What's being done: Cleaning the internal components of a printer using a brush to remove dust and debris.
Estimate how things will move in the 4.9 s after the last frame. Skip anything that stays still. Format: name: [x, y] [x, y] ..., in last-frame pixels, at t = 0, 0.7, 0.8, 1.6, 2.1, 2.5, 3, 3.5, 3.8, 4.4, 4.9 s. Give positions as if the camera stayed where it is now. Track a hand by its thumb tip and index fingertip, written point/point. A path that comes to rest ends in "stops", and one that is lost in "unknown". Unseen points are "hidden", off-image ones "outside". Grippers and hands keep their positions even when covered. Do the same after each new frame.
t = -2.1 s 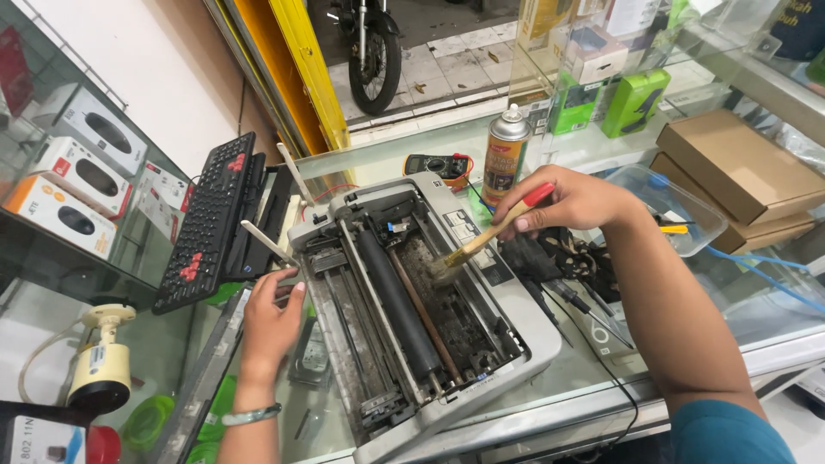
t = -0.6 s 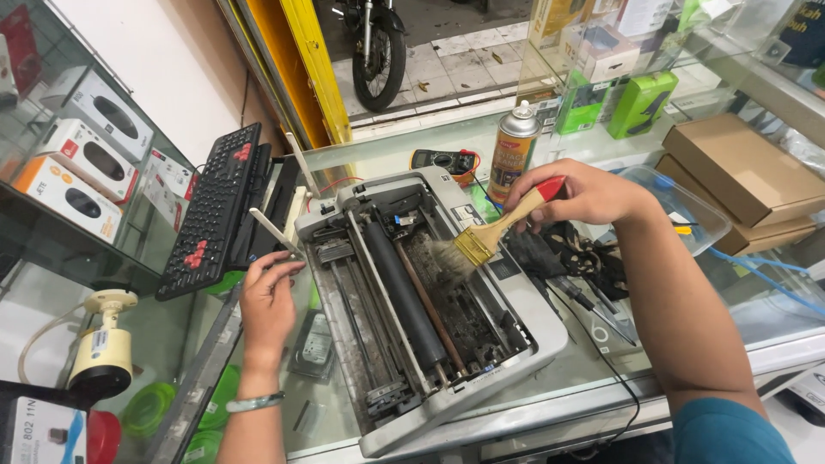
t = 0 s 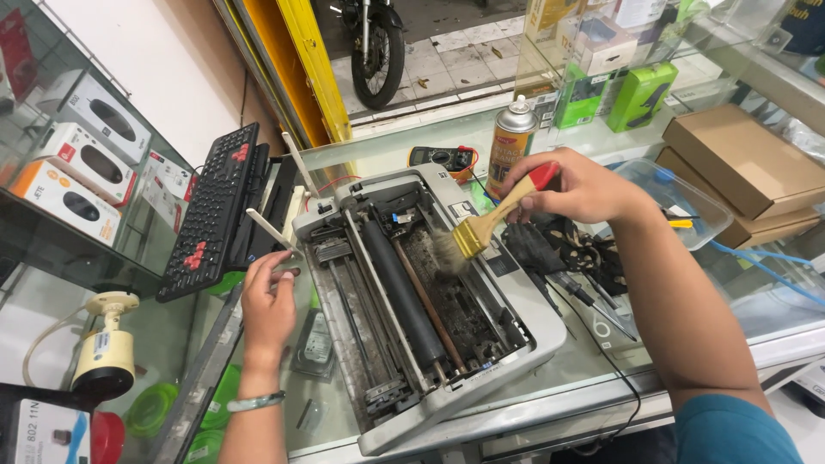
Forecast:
wooden paintbrush with red handle tip: [491, 218] [497, 220] [487, 212] [484, 211] [494, 220] [504, 228] [497, 224] [501, 228] [505, 228] [494, 226] [480, 192]
right hand: [524, 205]/[504, 195] [515, 205]/[500, 200] [510, 204]/[492, 196] [520, 202]/[498, 195] [523, 202]/[501, 198] [524, 212]/[508, 208] [518, 205]/[505, 203] [516, 209]/[505, 208] [520, 210]/[508, 208] [509, 212]/[495, 206] [510, 158]/[499, 172]

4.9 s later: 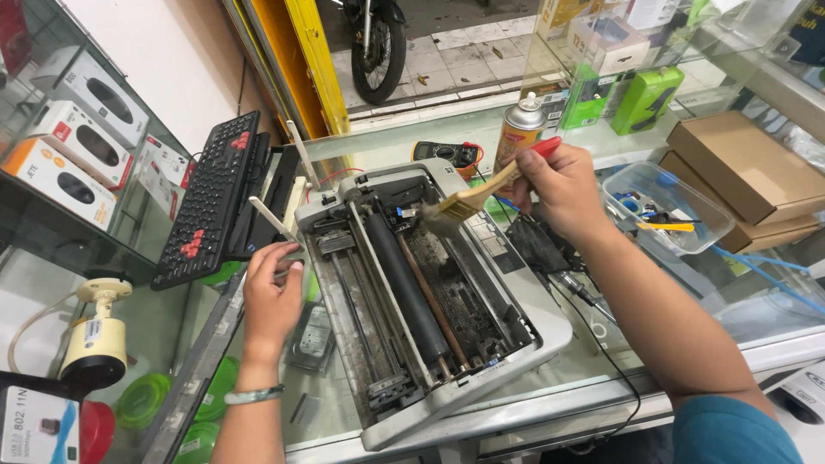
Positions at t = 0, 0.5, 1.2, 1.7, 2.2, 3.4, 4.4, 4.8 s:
wooden paintbrush with red handle tip: [489, 187] [478, 220] [494, 216] [490, 213] [492, 200] [470, 190] [407, 195] [412, 217]
right hand: [521, 154]/[509, 168] [491, 182]/[481, 183] [506, 169]/[507, 181] [507, 160]/[507, 177] [507, 159]/[509, 174] [487, 153]/[488, 160] [419, 210]/[414, 197] [421, 230]/[417, 220]

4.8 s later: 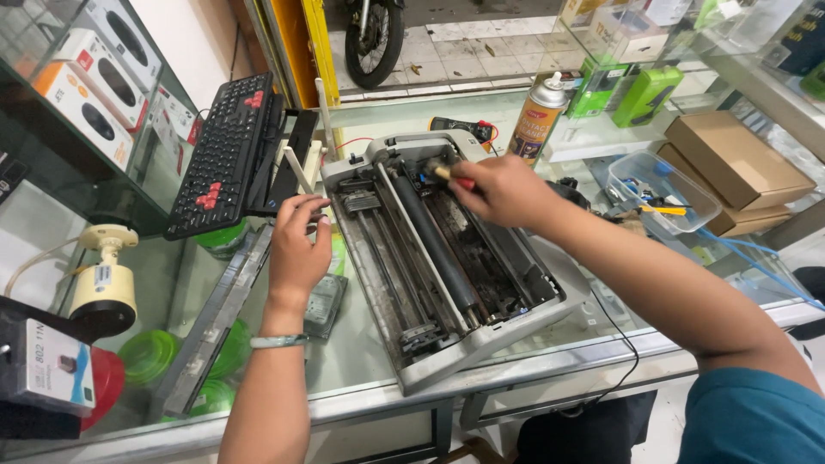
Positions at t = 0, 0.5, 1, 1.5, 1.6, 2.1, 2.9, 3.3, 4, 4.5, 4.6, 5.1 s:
wooden paintbrush with red handle tip: [447, 175] [452, 164] [452, 161] [453, 158] [448, 162] [442, 155] [428, 169] [433, 189] [470, 157] [469, 164] [475, 173] [456, 171]
right hand: [456, 188]/[452, 178] [459, 180]/[457, 168] [461, 177]/[455, 164] [469, 153]/[458, 145] [464, 155]/[456, 149] [456, 155]/[447, 146] [440, 185]/[433, 170] [438, 202]/[436, 193] [461, 126]/[457, 35] [472, 145]/[466, 142] [484, 154]/[477, 153] [461, 177]/[463, 167]

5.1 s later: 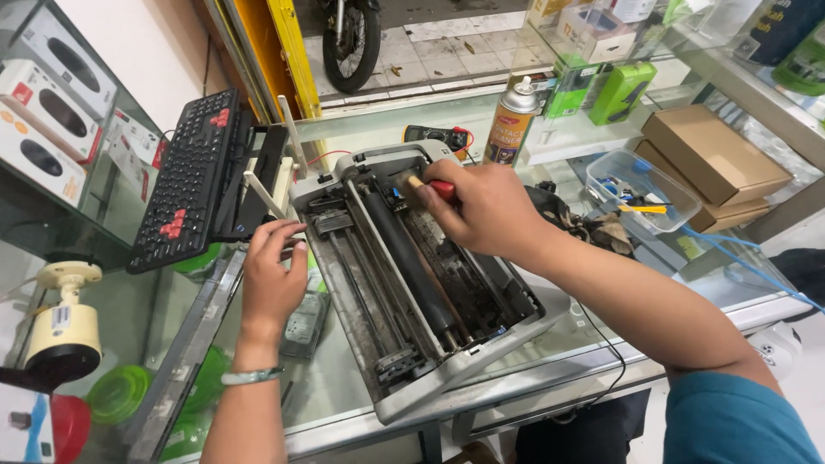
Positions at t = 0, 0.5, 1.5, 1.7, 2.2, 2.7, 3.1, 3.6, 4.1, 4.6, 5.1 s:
wooden paintbrush with red handle tip: [423, 188] [421, 185] [415, 186] [420, 177] [428, 184] [421, 165] [404, 150] [403, 169] [414, 162] [423, 163] [431, 174]
right hand: [428, 194]/[430, 183] [424, 186]/[422, 177] [423, 186]/[421, 176] [430, 176]/[425, 167] [427, 168]/[429, 163] [429, 156]/[429, 149] [415, 155]/[410, 143] [416, 165]/[411, 157] [424, 166]/[421, 156] [431, 161]/[427, 153] [433, 169]/[437, 159]

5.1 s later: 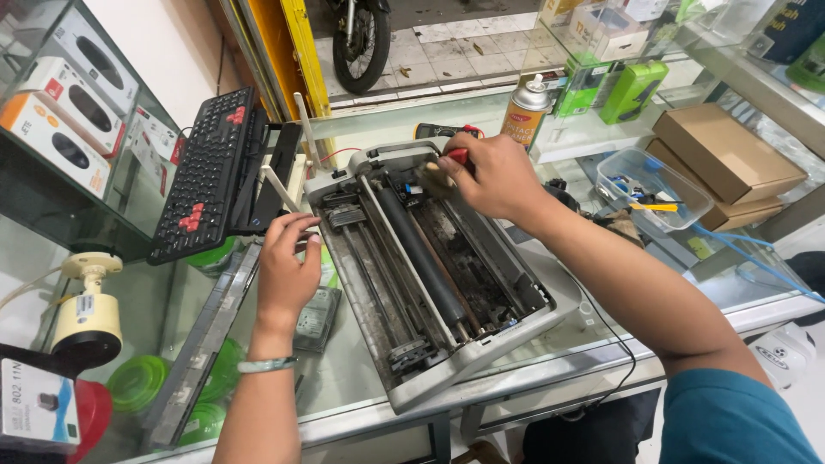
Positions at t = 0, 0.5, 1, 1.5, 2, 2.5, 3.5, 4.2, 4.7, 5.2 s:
wooden paintbrush with red handle tip: [442, 169] [429, 152] [436, 152] [433, 162] [425, 170] [427, 164] [436, 162] [432, 165] [438, 175] [436, 164]

